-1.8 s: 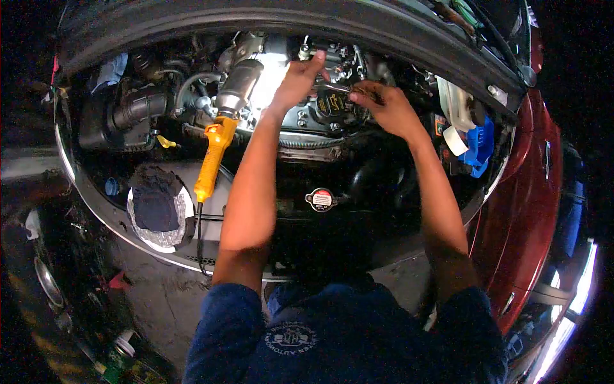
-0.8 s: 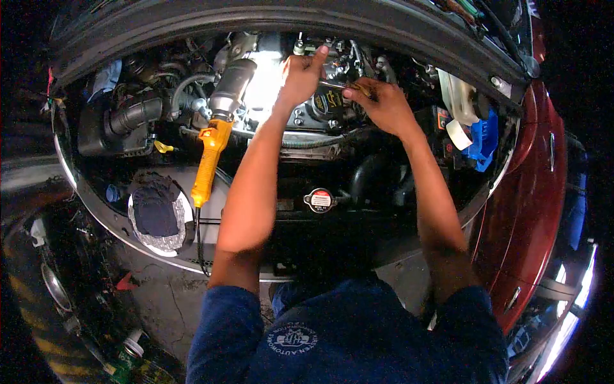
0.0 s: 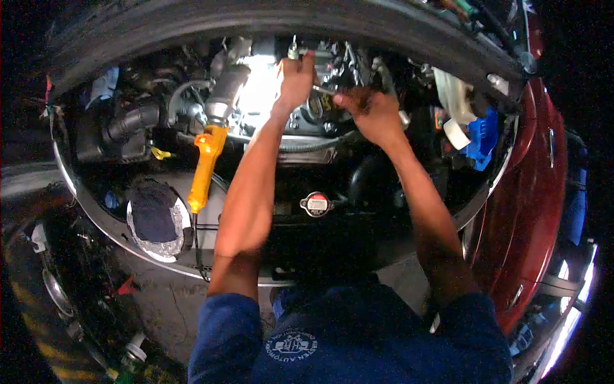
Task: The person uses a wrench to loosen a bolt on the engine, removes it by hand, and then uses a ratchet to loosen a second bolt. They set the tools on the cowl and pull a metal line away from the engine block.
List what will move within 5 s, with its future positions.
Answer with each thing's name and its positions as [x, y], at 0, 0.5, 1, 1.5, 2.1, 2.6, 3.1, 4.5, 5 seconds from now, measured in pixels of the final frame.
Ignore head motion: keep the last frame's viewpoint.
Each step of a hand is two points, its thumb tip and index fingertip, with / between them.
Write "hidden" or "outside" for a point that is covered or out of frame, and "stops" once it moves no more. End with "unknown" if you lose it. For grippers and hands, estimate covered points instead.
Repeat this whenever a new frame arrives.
ratchet with yellow-brown handle: [336, 94] [342, 79] [261, 77] outside outside stops
small chrome socket: hidden [301, 78] [223, 85] hidden [90, 16] [79, 20] stops
left hand: [312, 56]/[312, 83] [298, 87]/[296, 64] [223, 100]/[205, 60] unknown
right hand: [333, 102]/[349, 104] [350, 88]/[356, 76] [277, 104]/[258, 60] unknown

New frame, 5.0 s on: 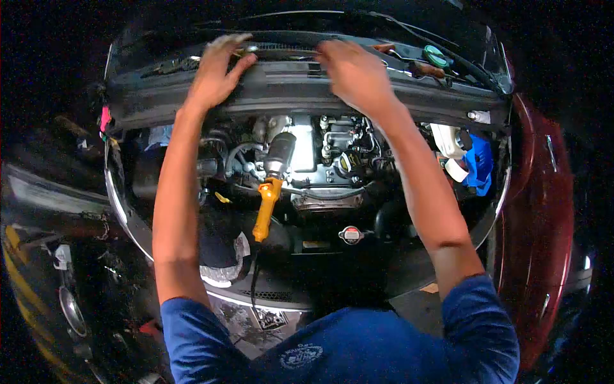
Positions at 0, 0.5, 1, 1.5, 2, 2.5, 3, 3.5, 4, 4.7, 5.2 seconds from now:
short steel wrench: [317, 55] [356, 140] [346, 138] [340, 139] [341, 140] [359, 134] [362, 131] hidden hidden hidden hidden
left hand: [249, 55]/[244, 38] [233, 178]/[230, 164] [178, 236]/[170, 230] [177, 238]/[171, 233] [343, 192]/[337, 174] [366, 143]/[363, 141] [377, 137]/[363, 138] [370, 130]/[360, 137] [363, 135]/[358, 128] [370, 138]/[360, 130] [373, 140]/[361, 136]
right hand: [324, 62]/[324, 51] [385, 151]/[383, 145] [378, 138]/[368, 130] [371, 140]/[360, 133] [372, 144]/[361, 136] [370, 136]/[368, 135] [392, 119]/[393, 131] [381, 119]/[380, 126] [373, 136]/[378, 136] [378, 140]/[366, 129] [370, 137]/[368, 131]

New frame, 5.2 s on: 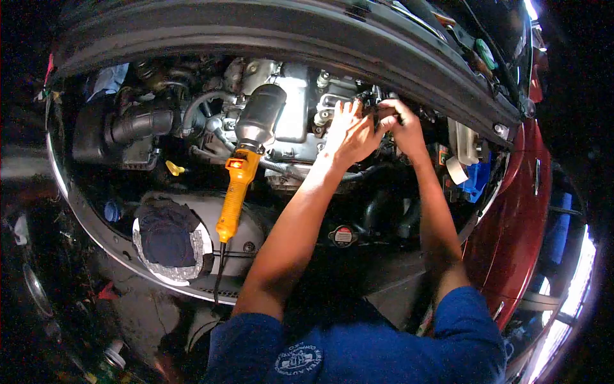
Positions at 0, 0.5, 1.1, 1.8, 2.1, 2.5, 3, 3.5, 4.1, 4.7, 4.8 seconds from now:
short steel wrench: hidden hidden hidden hidden hidden hidden hidden hidden hidden [425, 151] [446, 189]
left hand: [393, 122]/[372, 110] [392, 117]/[377, 110] [416, 133]/[385, 97] [413, 132]/[393, 110] [417, 137]/[393, 111] [417, 132]/[395, 108] [413, 140]/[390, 113] [412, 136]/[393, 111] [412, 133]/[394, 113] [396, 162]/[403, 142] [395, 182]/[408, 164]
right hand: [384, 115]/[382, 106] [408, 102]/[399, 104] [416, 111]/[409, 123] [415, 113]/[409, 122] [415, 114]/[408, 121] [415, 116]/[408, 122] [411, 110]/[406, 122] [410, 113]/[406, 120] [410, 110]/[404, 118] [454, 145]/[446, 161] [470, 164]/[462, 173]

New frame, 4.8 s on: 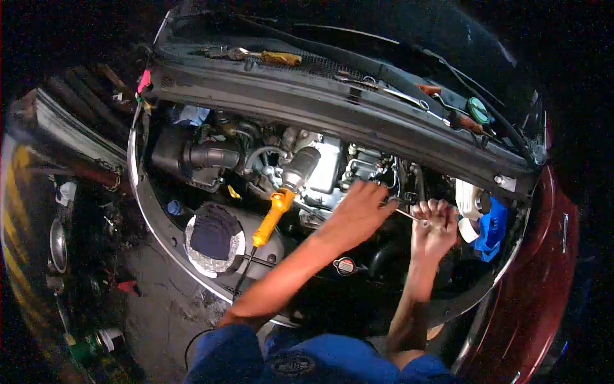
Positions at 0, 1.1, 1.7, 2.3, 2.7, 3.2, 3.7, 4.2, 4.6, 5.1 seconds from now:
short steel wrench: [411, 216] [326, 75] [326, 75] [326, 75] [326, 75] [326, 75] hidden hidden hidden hidden
long steel combination wrench: [404, 96] [404, 96] [398, 94] [434, 109] [449, 197] [422, 195] [415, 185] stops
left hand: [380, 216]/[391, 204] [259, 187]/[255, 174] [226, 218]/[219, 208] [225, 219]/[219, 209] [226, 218]/[218, 209] [222, 218]/[217, 207] [222, 217]/[217, 208] [223, 215]/[217, 206] [223, 220]/[214, 210] [230, 228]/[215, 214]
right hand: [452, 206]/[444, 214] [397, 101]/[408, 91] [408, 98]/[418, 93] [449, 115]/[464, 129] [451, 225]/[443, 230] [428, 202]/[433, 202] [417, 186]/[421, 185] stops

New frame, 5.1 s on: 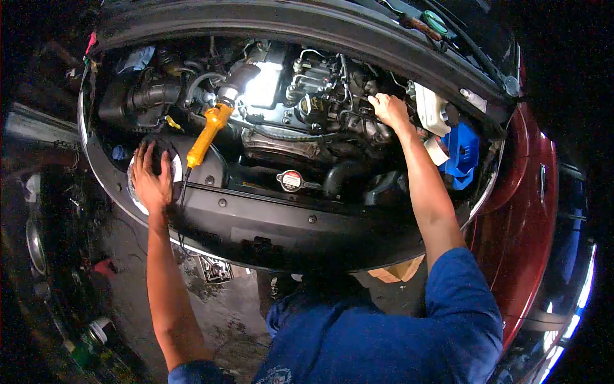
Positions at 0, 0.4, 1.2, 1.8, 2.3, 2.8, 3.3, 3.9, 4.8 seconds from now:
right hand: [370, 98]/[376, 102] [370, 93]/[382, 102] [369, 89]/[381, 99] [366, 100]/[384, 106] [384, 113]/[399, 119] [369, 93]/[383, 96] [369, 88]/[381, 92] [373, 81]/[385, 92] [373, 88]/[380, 95]

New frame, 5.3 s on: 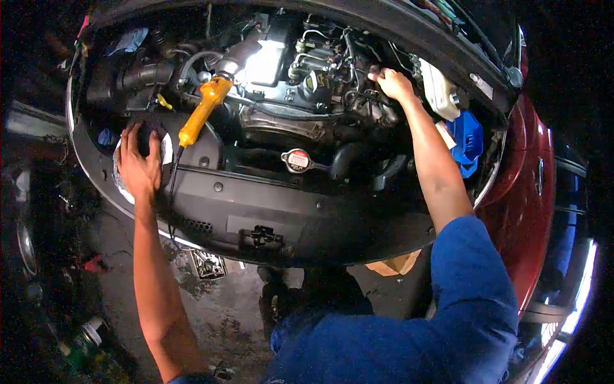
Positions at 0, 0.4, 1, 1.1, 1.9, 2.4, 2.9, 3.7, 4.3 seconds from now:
long steel combination wrench: [375, 76] [379, 73] [373, 69] [373, 68] [368, 66] stops
right hand: [373, 73]/[382, 76] [386, 79]/[387, 82] [373, 70]/[381, 73] [373, 69]/[382, 72] [369, 67]/[377, 69] [368, 67]/[379, 72] [368, 67]/[381, 67] [376, 70]/[374, 71] [368, 69]/[382, 68]

